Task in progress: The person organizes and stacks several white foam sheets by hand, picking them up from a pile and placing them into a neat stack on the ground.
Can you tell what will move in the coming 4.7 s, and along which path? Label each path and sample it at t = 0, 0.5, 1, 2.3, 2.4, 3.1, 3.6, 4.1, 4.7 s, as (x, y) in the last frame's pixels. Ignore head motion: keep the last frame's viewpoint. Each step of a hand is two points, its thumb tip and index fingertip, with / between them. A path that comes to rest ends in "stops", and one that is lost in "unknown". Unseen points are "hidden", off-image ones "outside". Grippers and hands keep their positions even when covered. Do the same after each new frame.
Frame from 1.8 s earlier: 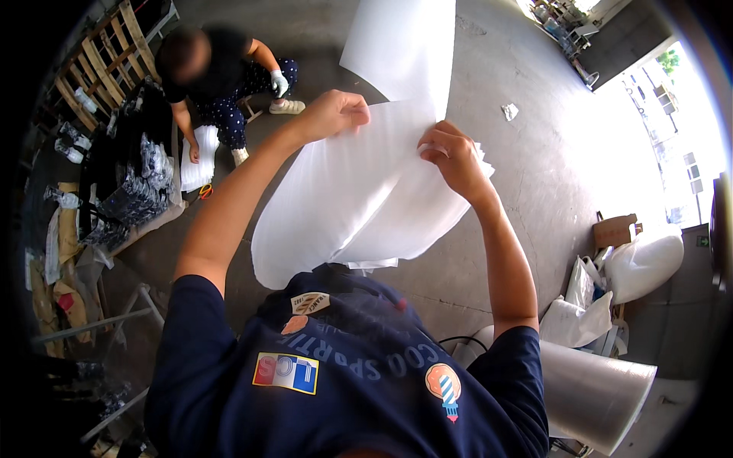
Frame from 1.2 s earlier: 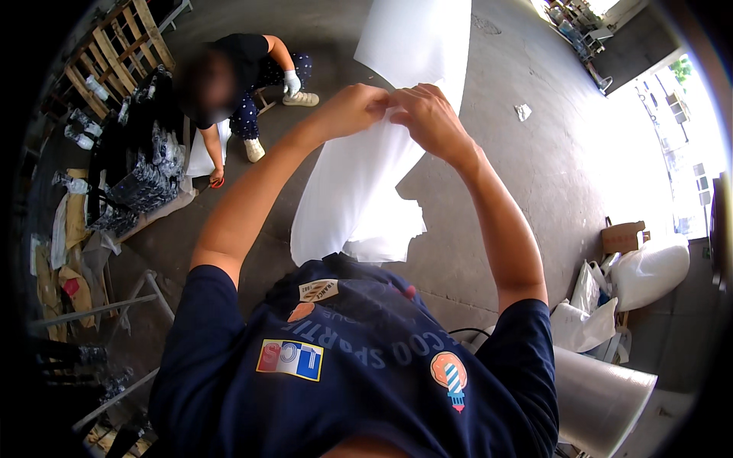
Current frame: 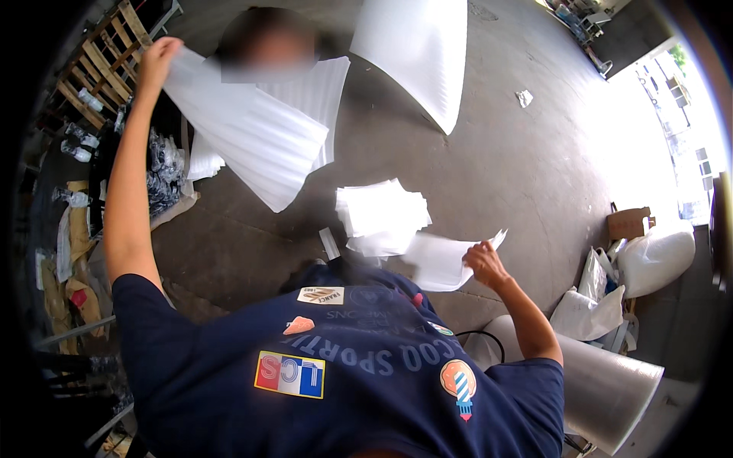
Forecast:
white foam sheet: (258, 126) (326, 175) (340, 186) (271, 127) (266, 118) (306, 146) (307, 173) (300, 184) (272, 158)
bunch of white foam strips: (444, 259) (390, 180) (410, 174) (434, 243) (441, 256) (388, 165) (375, 170) (379, 172) (402, 139)
left hand: (173, 45)/(176, 45) (400, 98)/(395, 100) (386, 119)/(381, 120) (203, 19)/(203, 27) (212, 18)/(213, 25) (361, 105)/(354, 111) (367, 118)/(368, 114) (362, 111)/(363, 111) (260, 36)/(263, 41)
right hand: (466, 261)/(464, 261) (416, 130)/(414, 122) (418, 125)/(412, 123) (456, 277)/(455, 274) (461, 266)/(461, 265) (421, 120)/(417, 112) (395, 124)/(387, 125) (384, 122)/(377, 119) (420, 196)/(415, 193)

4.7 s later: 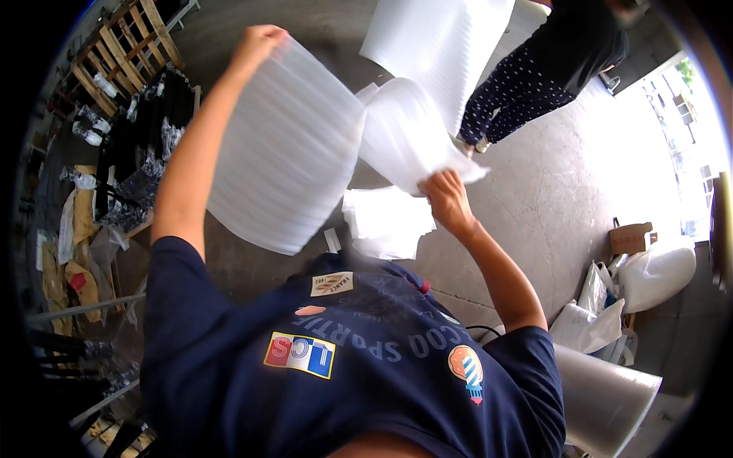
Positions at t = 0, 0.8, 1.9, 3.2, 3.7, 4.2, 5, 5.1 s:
white foam sheet: (286, 149) (273, 121) (317, 202) (245, 159) (263, 127) (365, 103) (388, 105) (390, 104)
bunch of white foam strips: (412, 137) (387, 192) (381, 184) (423, 185) (418, 194) (412, 164) (442, 121) (444, 120)
left hand: (283, 33)/(285, 38) (384, 99)/(380, 99) (363, 155)/(363, 151) (180, 76)/(181, 77) (364, 97)/(363, 98) (363, 90)/(362, 85) (434, 70)/(428, 73) (434, 71)/(428, 74)
right hand: (427, 192)/(423, 189) (406, 150)/(402, 145) (389, 156)/(386, 156) (463, 244)/(458, 239) (429, 160)/(424, 132) (451, 114)/(451, 99) (455, 82)/(441, 71) (455, 82)/(440, 70)

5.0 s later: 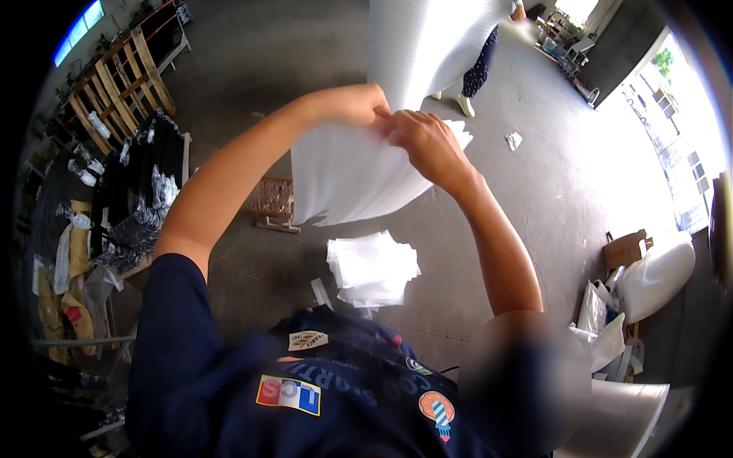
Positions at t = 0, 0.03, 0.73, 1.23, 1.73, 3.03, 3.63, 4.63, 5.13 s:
white foam sheet: (341, 172) (343, 170) (372, 165) (331, 140) (292, 153) hidden hidden hidden hidden
bunch of white foam strips: (395, 183) (397, 182) (424, 177) (473, 231) (490, 273) (422, 271) (430, 332) (364, 289) (375, 274)
left hand: (385, 130)/(380, 133) (385, 131)/(381, 134) (418, 114)/(407, 121) (282, 75)/(279, 81) (263, 86)/(262, 86) (399, 256)/(393, 258) (437, 330)/(439, 311) (375, 270)/(375, 251) (403, 226)/(397, 188)
right hand: (407, 139)/(391, 131) (407, 140)/(389, 130) (424, 133)/(423, 127) (545, 261)/(555, 254) (556, 273)/(560, 268) (541, 244)/(538, 240) (500, 268)/(508, 258) (380, 285)/(387, 281) (419, 241)/(422, 235)

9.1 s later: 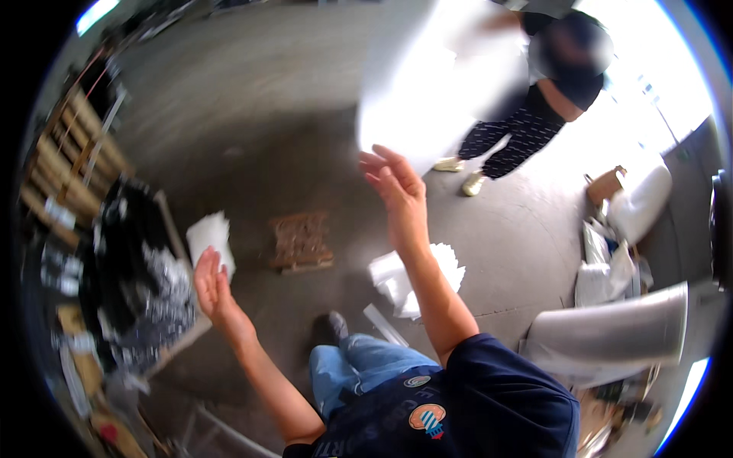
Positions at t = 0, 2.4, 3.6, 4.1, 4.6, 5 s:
large white foam sheet: hidden (510, 161) (510, 161) (510, 161) (472, 237) (477, 254)

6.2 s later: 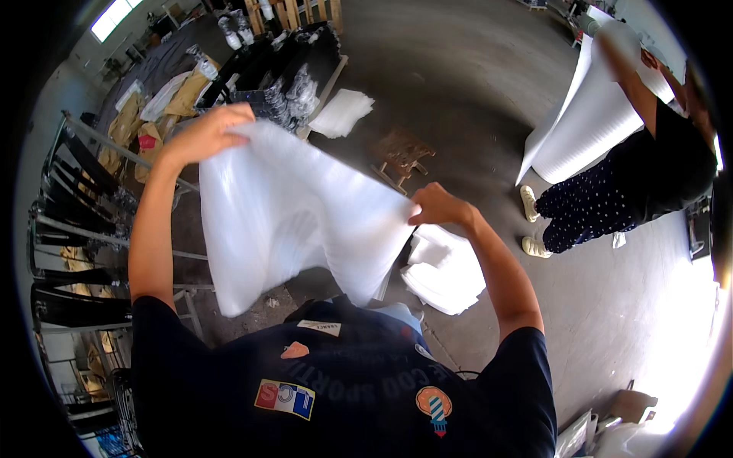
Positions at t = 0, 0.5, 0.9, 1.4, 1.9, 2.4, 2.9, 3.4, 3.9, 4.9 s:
large white foam sheet: (304, 206) (315, 184) (380, 191) (428, 220) (475, 239) (481, 246) (445, 241) (383, 181) (440, 229) (470, 237)
white foam strip: hidden hidden hidden hidden hidden hidden hidden (517, 300) (536, 284) (556, 293)
left hand: (246, 141)/(254, 129) (302, 141)/(312, 96) (337, 157)/(345, 152) (449, 207)/(468, 180) (519, 192)/(510, 190) (551, 174)/(524, 179) (549, 143)/(523, 151) outside (603, 186)/(595, 178) (573, 203)/(563, 190)
right hand: (411, 225)/(412, 212) (362, 151)/(361, 144) (483, 170)/(486, 153) (515, 179)/(521, 183) (575, 204)/(577, 196) (542, 176)/(537, 163) (577, 225)/(572, 221) (537, 366)/(533, 368) (575, 247)/(577, 236) (585, 208)/(588, 200)

